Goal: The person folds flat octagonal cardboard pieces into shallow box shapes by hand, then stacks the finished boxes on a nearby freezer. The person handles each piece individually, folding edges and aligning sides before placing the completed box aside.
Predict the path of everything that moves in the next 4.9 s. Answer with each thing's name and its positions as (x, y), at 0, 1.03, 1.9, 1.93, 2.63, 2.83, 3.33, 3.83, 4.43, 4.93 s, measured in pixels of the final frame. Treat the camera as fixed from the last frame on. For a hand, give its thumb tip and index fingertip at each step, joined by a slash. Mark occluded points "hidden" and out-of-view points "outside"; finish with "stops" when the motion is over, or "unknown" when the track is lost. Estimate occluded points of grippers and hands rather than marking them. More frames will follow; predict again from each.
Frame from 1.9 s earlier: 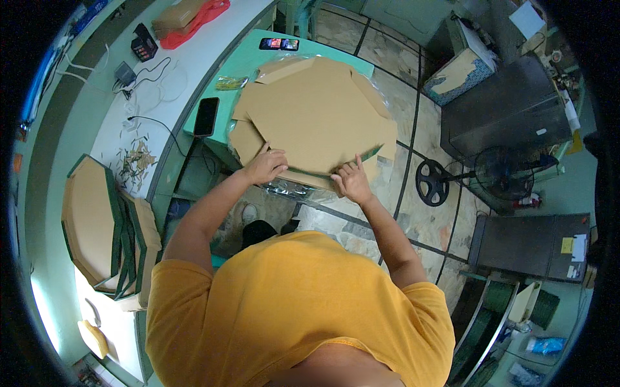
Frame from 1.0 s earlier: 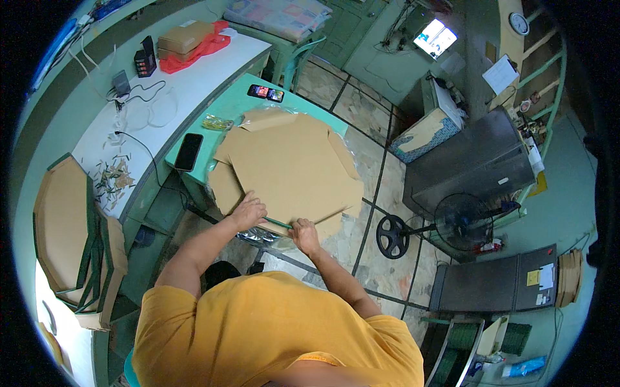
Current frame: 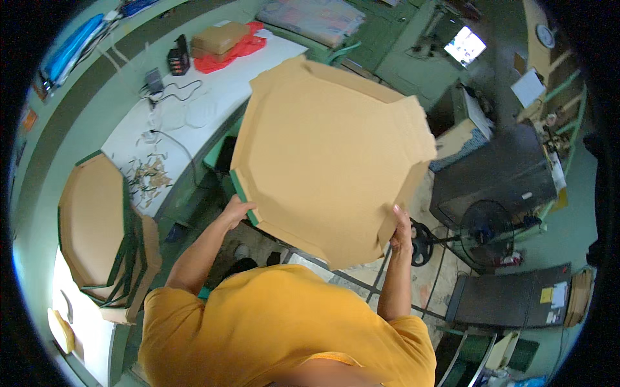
octagonal cardboard box with green printed top: (327, 160) (208, 85) (218, 123) (219, 119) (330, 183) (331, 184) (329, 181) (329, 179) (334, 175) (335, 175)
left hand: (256, 205)/(255, 195) (159, 138)/(156, 134) (146, 150)/(146, 157) (145, 151)/(145, 158) (281, 213)/(293, 201) (284, 218)/(289, 213) (292, 215)/(291, 213) (286, 229)/(294, 215) (295, 209)/(290, 208) (296, 221)/(297, 212)
right hand: (393, 204)/(390, 195) (269, 108)/(268, 104) (266, 151)/(263, 152) (268, 152)/(265, 154) (358, 232)/(374, 222) (346, 241)/(346, 231) (337, 232)/(335, 223) (330, 245)/(336, 226) (335, 219)/(335, 221) (324, 231)/(328, 225)

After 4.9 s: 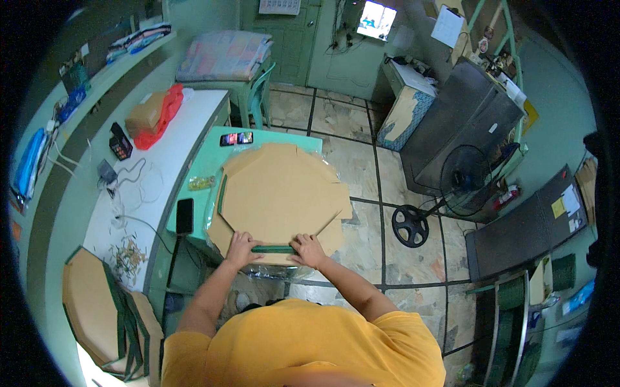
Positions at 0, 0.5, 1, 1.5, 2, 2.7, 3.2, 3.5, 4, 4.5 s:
octagonal cardboard box with green printed top: (281, 198) (278, 202) (264, 180) (215, 175) (166, 186) (149, 175) (160, 178) (158, 197) (276, 191) (285, 198)
left hand: (262, 254)/(260, 246) (254, 255)/(247, 259) (216, 243)/(218, 239) (183, 245)/(180, 240) (126, 242)/(134, 238) (126, 223)/(127, 224) (130, 227)/(129, 226) (111, 239)/(119, 238) (142, 217)/(129, 211) (251, 238)/(256, 228)
right hand: (292, 253)/(294, 246) (277, 259)/(278, 254) (325, 196)/(349, 182) (273, 187)/(268, 182) (212, 188)/(215, 189) (191, 176)/(192, 171) (207, 183)/(207, 183) (199, 201)/(199, 200) (307, 223)/(307, 224) (321, 245)/(318, 235)

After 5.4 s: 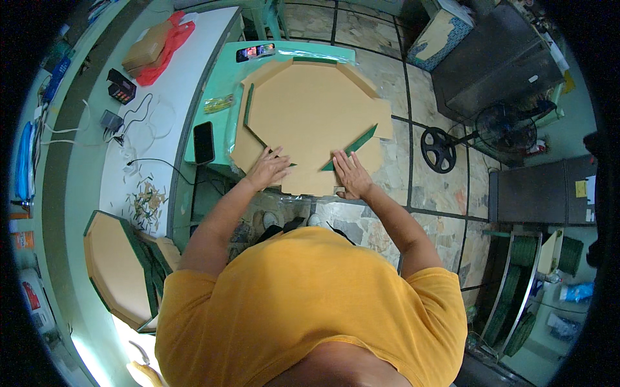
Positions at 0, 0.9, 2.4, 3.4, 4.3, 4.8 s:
octagonal cardboard box with green printed top: (310, 121) (312, 110) (261, 103) (138, 121) (210, 102) (302, 122)
left hand: (287, 175)/(288, 163) (290, 155)/(287, 150) (230, 169)/(231, 162) (131, 179)/(132, 178) (144, 191)/(132, 200) (269, 164)/(275, 155)
right hand: (341, 192)/(337, 158) (330, 154)/(330, 150) (346, 85)/(379, 65) (191, 103)/(190, 97) (270, 113)/(271, 112) (349, 156)/(357, 147)

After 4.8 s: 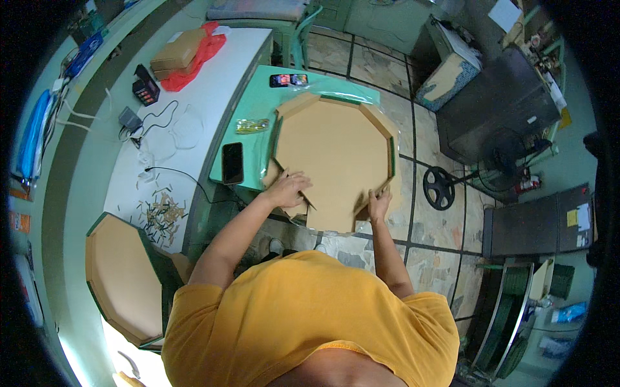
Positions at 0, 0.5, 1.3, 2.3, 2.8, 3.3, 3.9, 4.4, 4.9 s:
octagonal cardboard box with green printed top: (334, 157) (338, 157) (340, 155) (333, 153) (310, 153) (266, 131) (206, 121) (172, 132) (168, 131)
left hand: (301, 194)/(308, 186) (313, 204)/(311, 201) (312, 216)/(312, 200) (319, 210)/(318, 202) (301, 198)/(287, 211) (252, 193)/(248, 187) (190, 195)/(188, 191) (171, 194)/(167, 196) (157, 193)/(156, 193)
right hand: (372, 193)/(380, 185) (359, 198)/(358, 198) (352, 215)/(360, 202) (347, 212)/(349, 204) (325, 221)/(322, 214) (263, 212)/(259, 201) (284, 127)/(284, 116) (229, 135)/(228, 128) (233, 118)/(230, 109)

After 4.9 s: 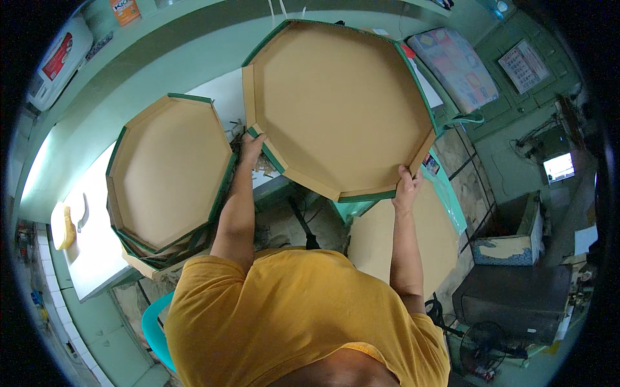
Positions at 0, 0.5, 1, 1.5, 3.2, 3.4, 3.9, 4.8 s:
octagonal cardboard box with green printed top: (337, 108) (358, 117) (416, 241) (412, 253) (410, 265) (410, 265) (410, 265) hidden
octagonal cardboard box with green printed top: (170, 172) (170, 172) (170, 172) (170, 172) (244, 105) (400, 152) (461, 324) (429, 246)
left hand: (265, 134)/(263, 131) (247, 123)/(249, 130) (358, 181)/(359, 191) (364, 251)/(362, 249) (188, 251)/(186, 228) (264, 186)/(287, 165) (430, 256)/(440, 234) (394, 212)/(381, 198)
right hand: (400, 167)/(403, 157) (408, 180)/(411, 174) (413, 293)/(421, 282) (407, 313)/(411, 314) (442, 292)/(448, 284) (450, 293)/(459, 282) (466, 339)/(494, 346) (452, 286)/(449, 284)

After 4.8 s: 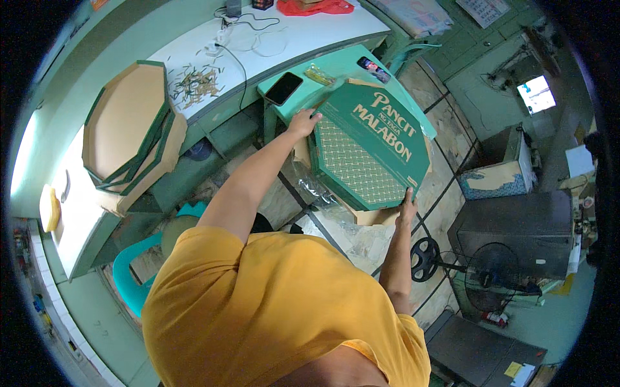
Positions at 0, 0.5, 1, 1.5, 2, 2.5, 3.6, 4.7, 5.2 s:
octagonal cardboard box with green printed top: (124, 121) (124, 121) (124, 121) (125, 118) (146, 18) (408, 88) (393, 134) (384, 138) (384, 138)
left hand: (321, 115)/(312, 108) (320, 118)/(313, 109) (317, 115)/(308, 104) (158, 133)/(150, 127) (118, 84)/(125, 83) (279, 60)/(299, 63) (331, 96)/(328, 86) (314, 93)/(310, 79) (155, 131)/(146, 127)
right hand: (410, 187)/(412, 192) (408, 187)/(409, 192) (408, 188)/(407, 191) (433, 211)/(429, 209) (431, 166)/(435, 158) (453, 164)/(449, 152) (438, 178)/(437, 179) (440, 187)/(438, 187) (473, 187)/(471, 183)

